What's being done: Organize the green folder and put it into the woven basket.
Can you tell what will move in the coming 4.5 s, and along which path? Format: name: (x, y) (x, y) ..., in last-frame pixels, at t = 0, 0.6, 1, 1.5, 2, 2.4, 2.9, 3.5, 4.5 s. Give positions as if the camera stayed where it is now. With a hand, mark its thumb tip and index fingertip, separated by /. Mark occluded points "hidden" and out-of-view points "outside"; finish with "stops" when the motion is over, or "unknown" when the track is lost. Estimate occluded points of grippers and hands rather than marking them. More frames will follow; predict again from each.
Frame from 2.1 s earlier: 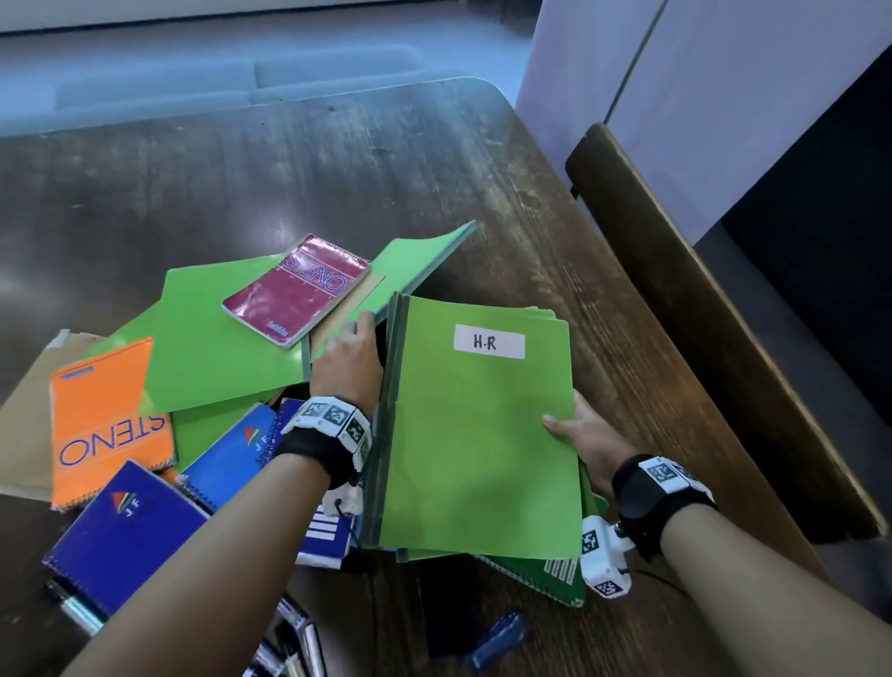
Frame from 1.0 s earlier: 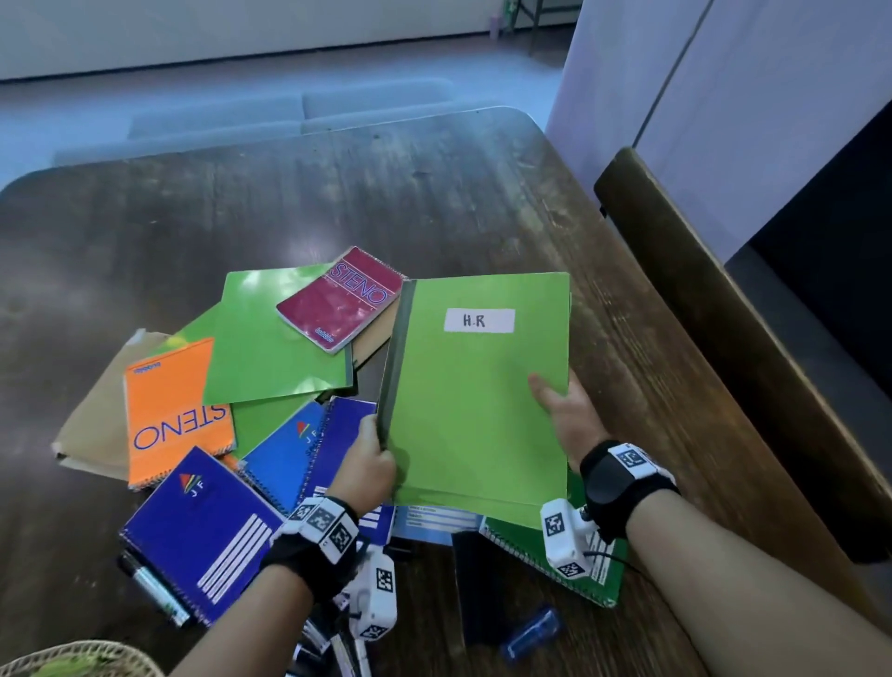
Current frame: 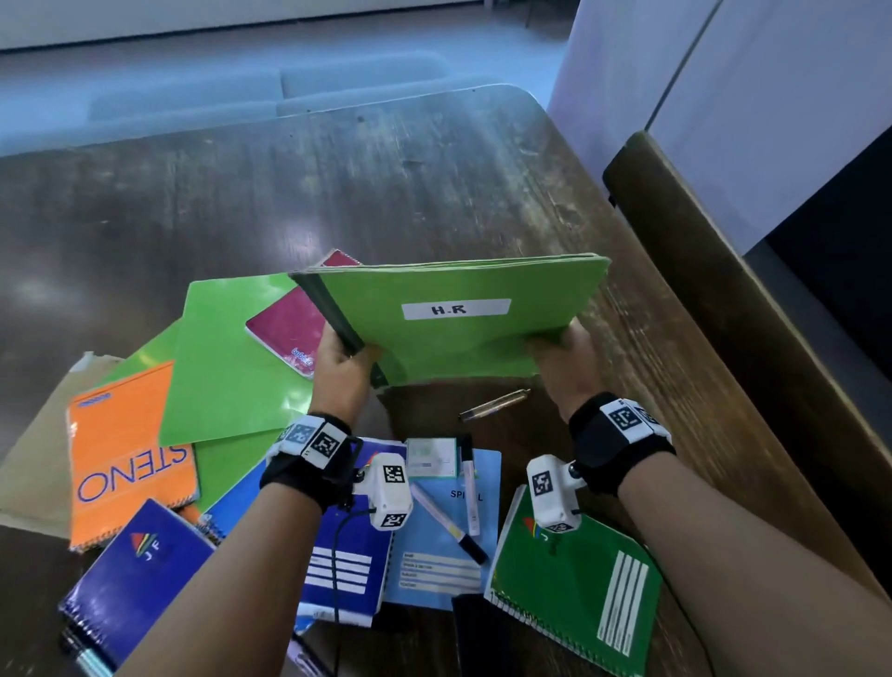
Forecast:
stack of green folders: (453, 321) (458, 333) (460, 329) (413, 334) (416, 297) (391, 332) (328, 532) (378, 429) (343, 430)
green folder labeled H.R: (453, 324) (458, 338) (460, 335) (414, 338) (416, 297) (391, 332) (385, 378) (378, 429) hidden
green folder with black speckles: (234, 363) (234, 363) (234, 363) (215, 358) (126, 328) outside (222, 413) hidden (292, 445)
left hand: (377, 352)/(369, 317) (363, 371)/(362, 335) (247, 422)/(205, 408) (298, 425)/(297, 389) (173, 361)/(188, 333) outside (35, 349)/(46, 337) (51, 543)/(64, 527) (260, 474)/(207, 462)
right hand: (526, 347)/(524, 322) (508, 362)/(508, 342) (507, 358)/(510, 343) (481, 361)/(474, 345) (468, 328)/(477, 295) (447, 345)/(447, 311) (392, 416)/(370, 381) (420, 409)/(421, 397) (387, 407)/(436, 380)

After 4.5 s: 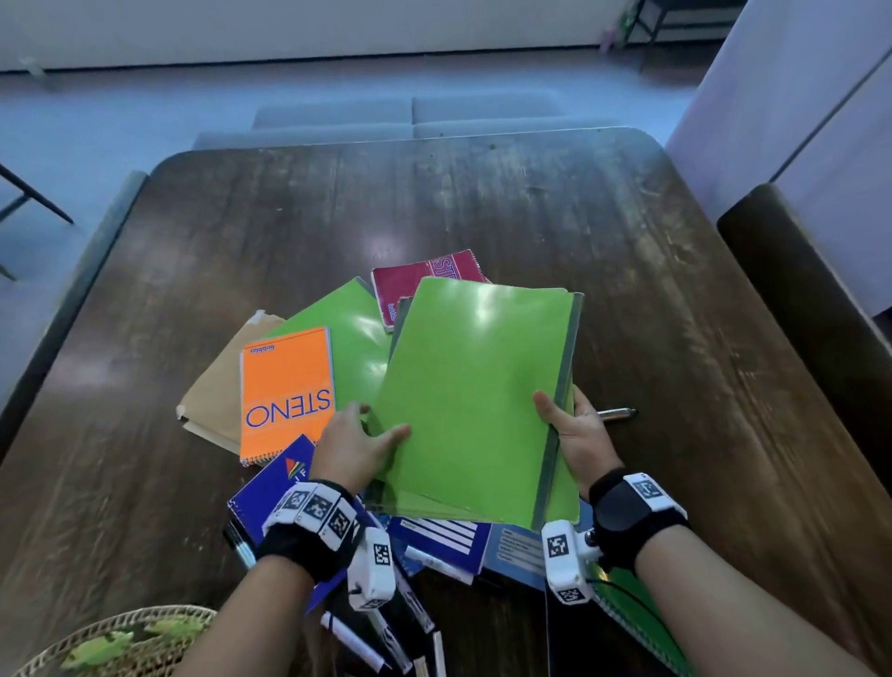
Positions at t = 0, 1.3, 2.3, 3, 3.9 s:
stack of green folders: (481, 405) (501, 334) (564, 300) (611, 294) (468, 345)
green folder with black speckles: (477, 398) (503, 337) (563, 300) (618, 292) (494, 232)
plain green folder: (346, 342) (346, 342) (346, 342) (356, 369) (478, 399)
left hand: (414, 426)/(364, 410) (433, 335)/(415, 324) (437, 404)/(412, 364) (406, 388)/(421, 365) (473, 286)/(484, 254)
right hand: (534, 389)/(557, 380) (557, 363)/(560, 331) (590, 359)/(594, 341) (633, 330)/(662, 329) (562, 357)/(546, 337)

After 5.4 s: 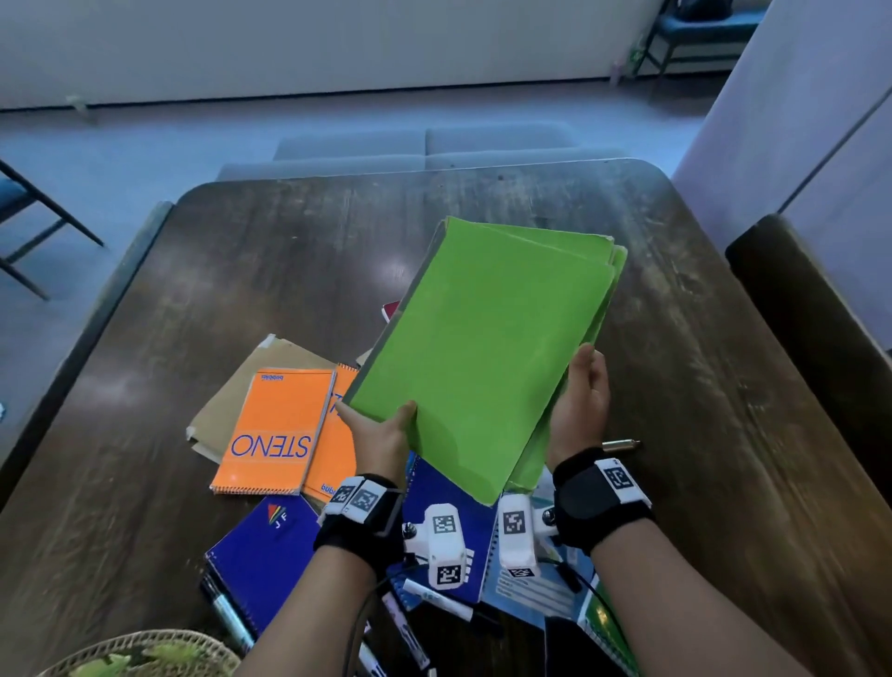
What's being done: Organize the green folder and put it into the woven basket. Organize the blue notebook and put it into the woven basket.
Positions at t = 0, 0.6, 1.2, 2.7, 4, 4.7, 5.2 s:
stack of green folders: (485, 356) (485, 336) (533, 360) (80, 583) (180, 610) (114, 643) (113, 643)
plain green folder: (481, 360) (489, 347) (533, 369) (57, 608) (171, 624) (105, 658) (113, 651)
left hand: (418, 406)/(340, 399) (418, 338)/(395, 316) (462, 374)/(452, 335) outside outside/(15, 662) outside/(106, 648) (417, 543)/(408, 527)
right hand: (581, 342)/(563, 369) (546, 370)/(551, 338) (587, 390)/(587, 364) outside/(117, 625) (207, 662)/(218, 625) (281, 648)/(289, 619) (474, 558)/(481, 562)

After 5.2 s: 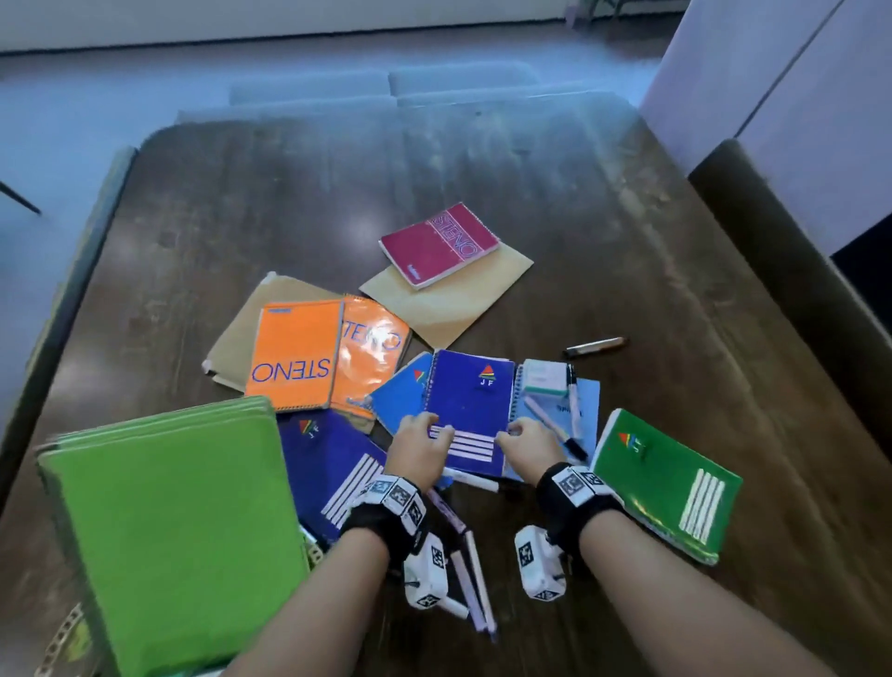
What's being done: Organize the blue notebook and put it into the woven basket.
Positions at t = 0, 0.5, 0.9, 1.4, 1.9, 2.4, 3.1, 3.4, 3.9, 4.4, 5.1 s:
dark blue JF spiral notebook: (468, 409) (481, 410) (481, 405) (392, 418) (338, 440) (346, 447) (425, 404) (467, 411) (437, 441) (455, 410) (594, 346)
medium blue JF spiral notebook: (401, 395) (401, 395) (401, 395) (401, 395) (401, 395) (401, 395) (401, 395) (409, 455) hidden hidden hidden
small teal and white box: (544, 378) (544, 378) (544, 378) (544, 378) (544, 378) (544, 378) (544, 378) (544, 378) (544, 378) (544, 378) (527, 358)
left hand: (449, 427)/(437, 419) (460, 421)/(429, 424) (463, 414)/(442, 413) (355, 438)/(350, 448) (320, 460)/(288, 484) (336, 469)/(296, 478) (387, 423)/(365, 416) (403, 459)/(375, 464) (413, 439)/(370, 444) (431, 390)/(415, 382) (520, 388)/(514, 366)
right hand: (499, 434)/(504, 439) (493, 409)/(512, 411) (499, 398)/(509, 393) (411, 407)/(415, 399) (347, 441)/(354, 417) (361, 454)/(363, 424) (444, 408)/(433, 384) (475, 408)/(460, 386) (448, 427)/(443, 393) (467, 392)/(478, 375) (611, 337)/(596, 333)

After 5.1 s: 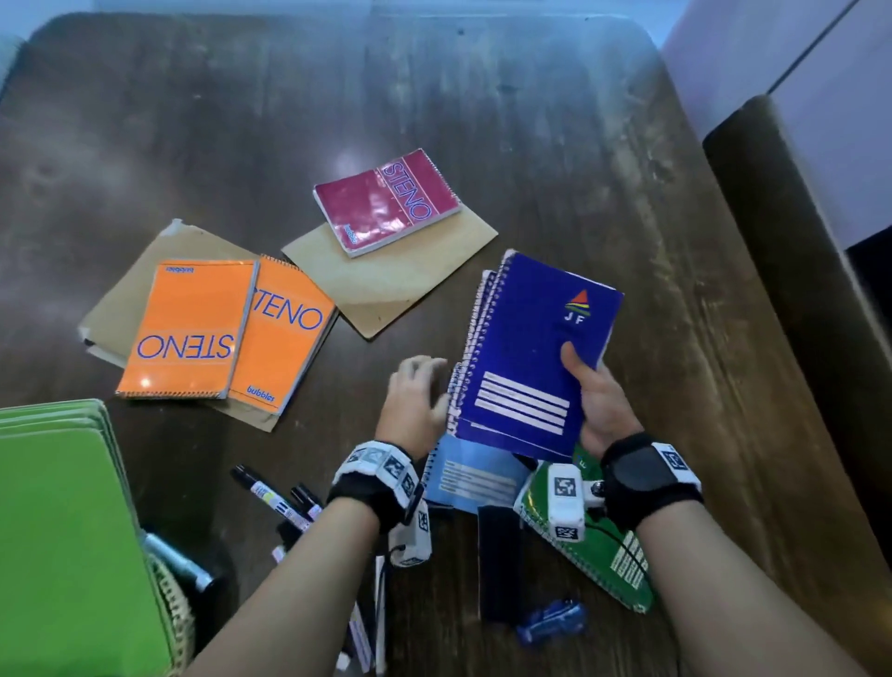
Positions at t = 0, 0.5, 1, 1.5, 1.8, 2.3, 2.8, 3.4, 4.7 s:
dark blue JF spiral notebook: (541, 356) (586, 368) (528, 386) (469, 401) (424, 402) (386, 397) (399, 375) (226, 485) (37, 592)
light blue spiral notebook: (474, 472) (474, 472) (469, 428) (398, 407) hidden hidden hidden hidden hidden
small teal and white box: (466, 354) (457, 336) (449, 332) stops
left hand: (449, 394)/(446, 367) (455, 360)/(435, 320) (438, 398)/(430, 412) (371, 355)/(377, 378) (396, 398)/(373, 368) (357, 415)/(337, 384) (355, 388)/(339, 352) (55, 569)/(42, 506) outside
right hand: (561, 348)/(546, 338) (612, 359)/(597, 353) (554, 375)/(539, 373) (497, 386)/(485, 377) (437, 388)/(441, 362) (400, 410)/(401, 384) (410, 389)/(410, 366) (206, 537)/(206, 494) (30, 624)/(90, 621)

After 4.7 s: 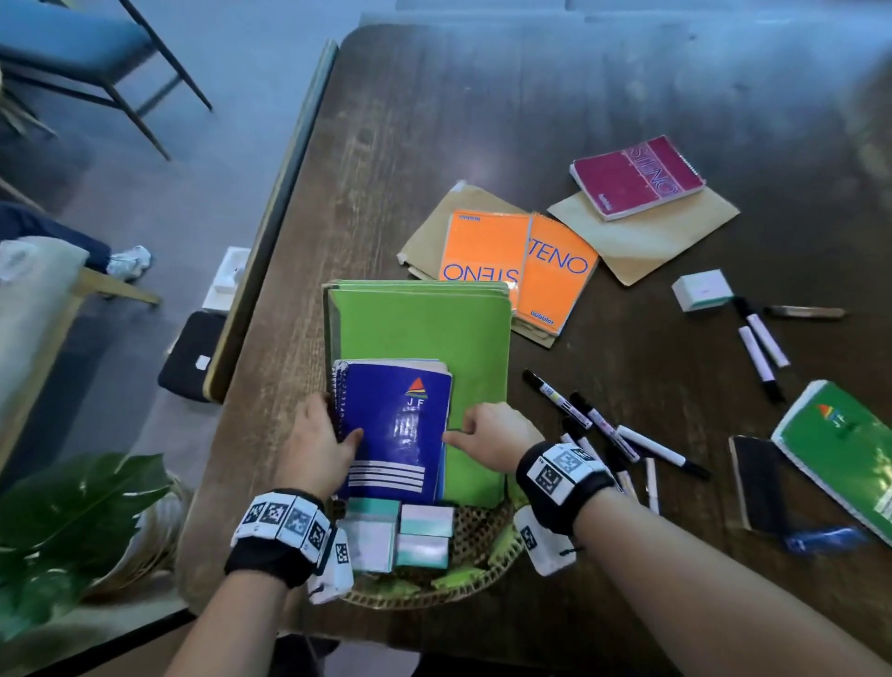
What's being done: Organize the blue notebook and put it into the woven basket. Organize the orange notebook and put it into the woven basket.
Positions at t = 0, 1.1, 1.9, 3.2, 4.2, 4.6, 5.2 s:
small teal and white box: (702, 290) (702, 290) (700, 291) (478, 420) (381, 478) (381, 489) (404, 485)
left hand: (361, 433)/(331, 405) (432, 523)/(419, 480) (711, 296)/(684, 273) (477, 449)/(478, 405) (366, 541)/(365, 504) (364, 551)/(365, 490) (391, 503)/(401, 434)
right hand: (445, 431)/(473, 442) (455, 485)/(465, 488) (734, 308)/(730, 295) (479, 438)/(492, 426) (382, 504)/(392, 482) (375, 517)/(384, 484) (391, 509)/(403, 450)

